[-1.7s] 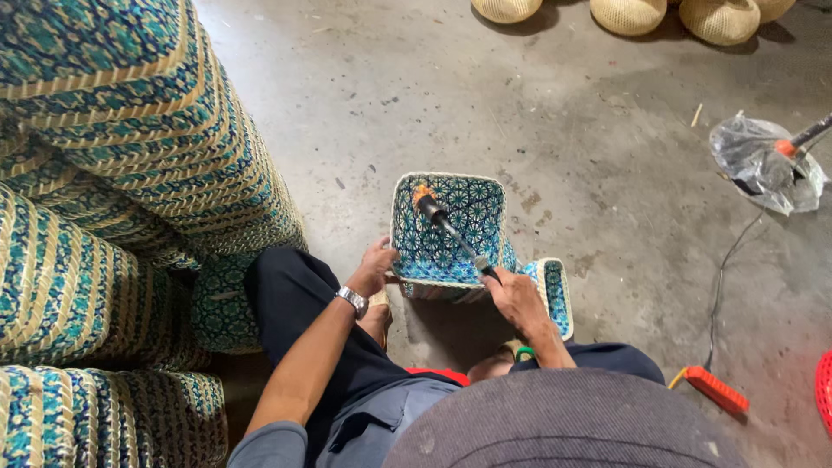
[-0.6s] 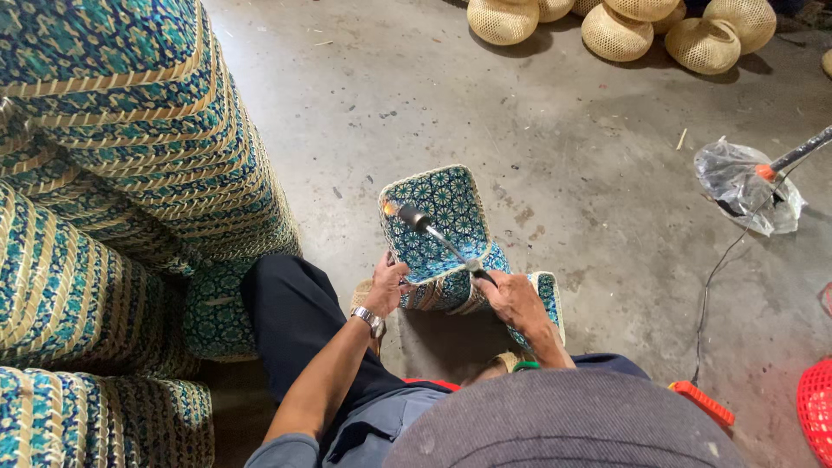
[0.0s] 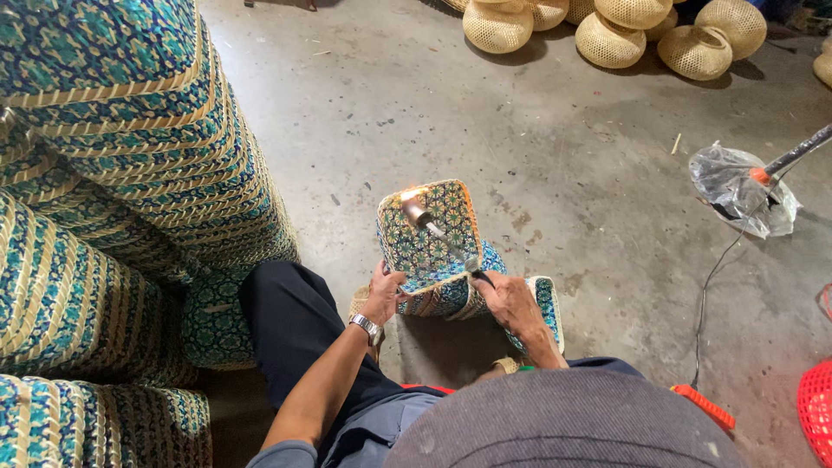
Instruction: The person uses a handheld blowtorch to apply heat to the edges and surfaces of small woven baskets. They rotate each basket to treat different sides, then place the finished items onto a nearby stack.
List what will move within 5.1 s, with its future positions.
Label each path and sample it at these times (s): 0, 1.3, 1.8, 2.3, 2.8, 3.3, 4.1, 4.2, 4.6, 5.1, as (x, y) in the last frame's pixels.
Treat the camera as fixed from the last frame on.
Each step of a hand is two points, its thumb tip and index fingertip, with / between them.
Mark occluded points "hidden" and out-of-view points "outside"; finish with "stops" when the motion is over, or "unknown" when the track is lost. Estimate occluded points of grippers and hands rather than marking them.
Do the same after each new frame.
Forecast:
handheld gas blowtorch: (450, 244) (477, 255) (489, 257) (508, 252) (510, 232) (480, 230) (571, 212) (582, 219) (517, 249) (541, 245)
blue patterned woven basket: (429, 235) (421, 202) (418, 190) (406, 190) (416, 217) (419, 236) (412, 199) (423, 203) (404, 200) (455, 232)
left hand: (404, 277)/(398, 259) (397, 249)/(379, 224) (396, 243)/(382, 222) (376, 228)/(349, 210) (366, 234)/(352, 214) (375, 233)/(367, 214) (375, 246)/(379, 234) (383, 248)/(376, 223) (380, 244)/(388, 246) (416, 216)/(417, 205)
right hand: (475, 281)/(481, 283) (497, 284)/(507, 289) (514, 304)/(507, 294) (534, 295)/(539, 316) (539, 276)/(538, 290) (512, 267)/(510, 276) (579, 279)/(572, 303) (584, 272)/(575, 298) (558, 299)/(552, 313) (564, 288)/(560, 311)

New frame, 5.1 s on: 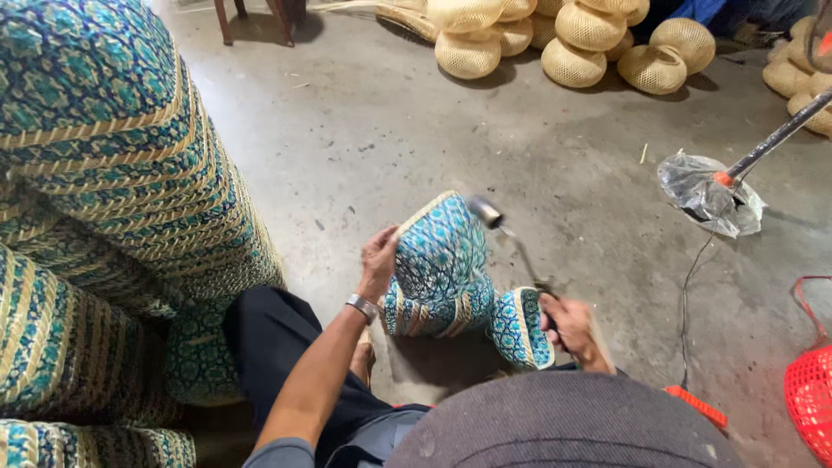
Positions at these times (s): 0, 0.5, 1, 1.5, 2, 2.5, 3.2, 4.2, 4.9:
handheld gas blowtorch: (520, 254) (555, 240) (531, 227) (517, 225) (511, 225) (549, 241) (563, 265) (473, 246) (429, 245)
blue patterned woven basket: (437, 244) (239, 182) (191, 321) (190, 334) (209, 335) (177, 345) stops
blue patterned woven basket: hidden hidden hidden hidden hidden hidden (362, 286) (368, 292) (367, 269)
nested blue woven baskets: (429, 309) (429, 309) (429, 309) (429, 309) (429, 309) (429, 309) (429, 309) (431, 287) (409, 330)
left hand: (399, 232)/(400, 221) (171, 260)/(176, 233) (132, 382)/(141, 359) (180, 345)/(123, 355) (228, 314)/(180, 291) (284, 270)/(250, 243) (379, 291)/(368, 301) (417, 312)/(416, 307) (387, 276)/(398, 282)
right hand: (544, 294)/(542, 317) (564, 285)/(555, 292) (543, 271)/(539, 281) (531, 269)/(529, 276) (526, 271)/(524, 277) (553, 283)/(545, 289) (555, 305)/(552, 315) (447, 298)/(478, 298) (422, 301)/(449, 293)

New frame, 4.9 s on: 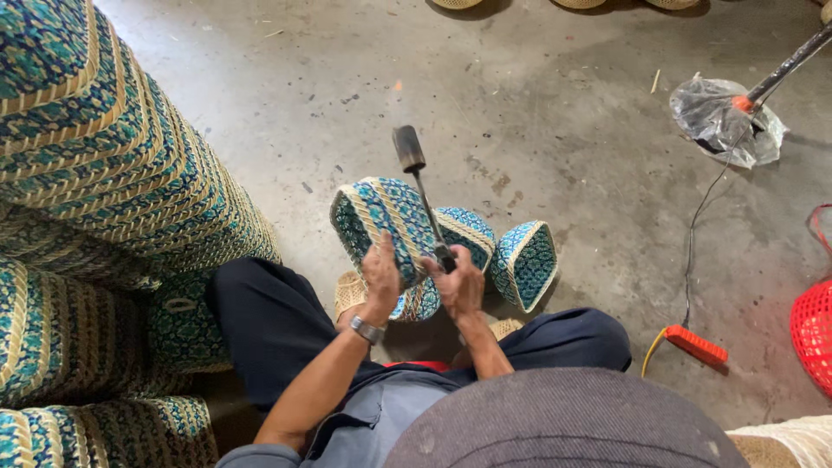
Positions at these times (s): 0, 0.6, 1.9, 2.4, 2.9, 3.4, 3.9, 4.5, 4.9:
handheld gas blowtorch: (425, 202) (489, 216) (475, 219) (472, 222) (458, 231) (468, 222) (475, 209) (465, 209) (448, 220)
blue patterned woven basket: (367, 231) (401, 253) (330, 185) (322, 171) (317, 139) (322, 150) (327, 154) (322, 183) (323, 176)
blue patterned woven basket: (413, 231) (458, 265) (467, 309) stops
left hand: (384, 237)/(397, 243) (401, 265)/(406, 276) (240, 160)/(248, 194) (253, 174)/(269, 164) (259, 179)/(293, 162) (268, 177)/(292, 185) (241, 142)/(252, 178) (265, 142)/(255, 170) (259, 151)/(258, 188)
right hand: (422, 261)/(450, 250) (474, 261)/(488, 274) (514, 270)/(518, 291) (516, 272)/(514, 290) (501, 277)/(499, 290) (505, 268)/(506, 282) (514, 254)/(517, 274) (505, 244)/(510, 266) (498, 254)/(505, 274)

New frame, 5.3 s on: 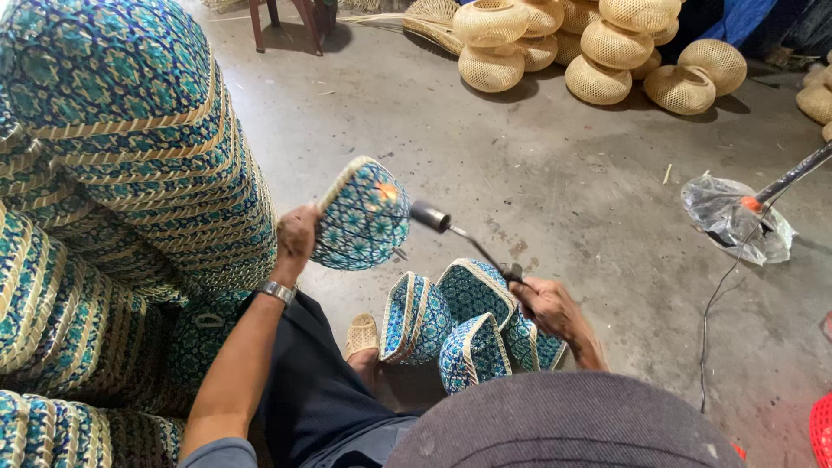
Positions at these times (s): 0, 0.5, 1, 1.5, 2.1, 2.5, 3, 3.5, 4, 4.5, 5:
handheld gas blowtorch: (474, 244) (448, 246) (449, 258) (466, 260) (511, 250) (490, 247) (523, 242) (475, 247) (497, 235) (512, 210) (465, 183)
blue patterned woven basket: (360, 216) (375, 213) (363, 201) (365, 197) (374, 192) (378, 204) (377, 204) (395, 184) (364, 163) (385, 184) (416, 212)
left hand: (312, 205)/(319, 224) (346, 229)/(353, 224) (338, 222)/(342, 215) (324, 223)/(334, 211) (304, 191)/(318, 190) (342, 190)/(349, 189) (310, 189)/(324, 189) (362, 205)/(370, 198) (359, 228)/(369, 216) (364, 251)/(370, 243) (391, 271)/(392, 265)
right hand: (517, 285)/(519, 306) (493, 284)/(495, 292) (491, 296)/(490, 299) (506, 300)/(512, 317) (555, 291)/(546, 310) (545, 286)/(546, 307) (560, 278)/(561, 303) (525, 287)/(527, 306) (535, 277)/(541, 296) (546, 246)/(552, 268) (509, 219)/(506, 231)

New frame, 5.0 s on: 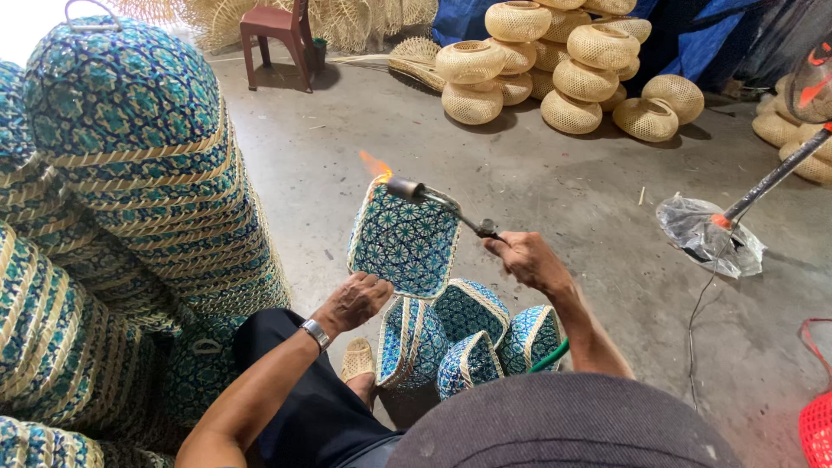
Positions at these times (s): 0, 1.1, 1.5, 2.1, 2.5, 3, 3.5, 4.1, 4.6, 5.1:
handheld gas blowtorch: (451, 209) (506, 239) (525, 240) (494, 241) (459, 280) (420, 293) (437, 263) (433, 277) (426, 298) (426, 288)
blue patterned woven basket: (404, 238) (409, 232) (437, 262) (445, 333) (417, 298) (401, 273) (394, 278) (399, 259) (381, 244) (379, 244)
left hand: (381, 296)/(382, 290) (407, 295)/(414, 284) (450, 333)/(455, 310) (396, 325)/(401, 305) (376, 316)/(377, 307) (370, 300)/(368, 291) (363, 303)/(358, 288) (375, 300)/(370, 286) (361, 289)/(347, 276) (364, 291)/(351, 278)
right hand: (493, 241)/(490, 254) (493, 288)/(501, 309) (496, 282)/(498, 296) (495, 291)/(503, 298) (492, 317)/(485, 318) (454, 328)/(450, 328) (460, 300)/(462, 298) (451, 308)/(465, 319) (453, 325)/(461, 330) (448, 318)/(462, 329)

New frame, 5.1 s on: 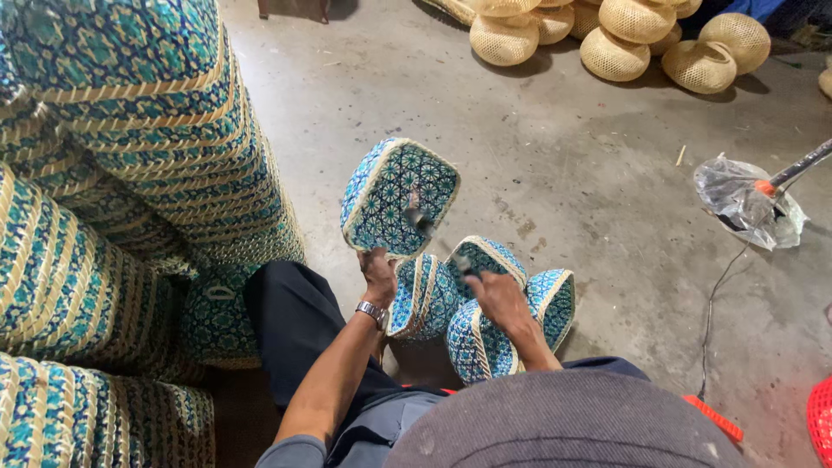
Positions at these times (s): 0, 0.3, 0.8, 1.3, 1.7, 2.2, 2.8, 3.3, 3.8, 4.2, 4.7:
handheld gas blowtorch: (446, 247) (465, 262) (480, 233) (498, 252) (507, 234) (509, 235) (467, 229) (499, 251) (480, 244) (501, 227) (494, 235)
blue patterned woven basket: (399, 198) (379, 186) (388, 191) (398, 184) (398, 178) (399, 195) (434, 216) (386, 217) (387, 200) (387, 206) (381, 175)
left hand: (382, 245)/(369, 232) (367, 235)/(358, 225) (364, 227)/(360, 219) (364, 208)/(363, 203) (355, 183)/(360, 183) (351, 177)/(352, 178) (391, 194)/(383, 198) (371, 175)/(377, 165) (382, 193)/(374, 168) (350, 203)/(357, 193) (339, 195)/(340, 179)
right hand: (468, 278)/(481, 291) (490, 300)/(494, 304) (505, 273)/(511, 277) (519, 289)/(529, 298) (534, 278)/(536, 305) (538, 276)/(536, 298) (491, 270)/(496, 274) (540, 298)/(538, 320) (520, 283)/(523, 309) (538, 259)/(537, 283) (535, 285)/(533, 304)

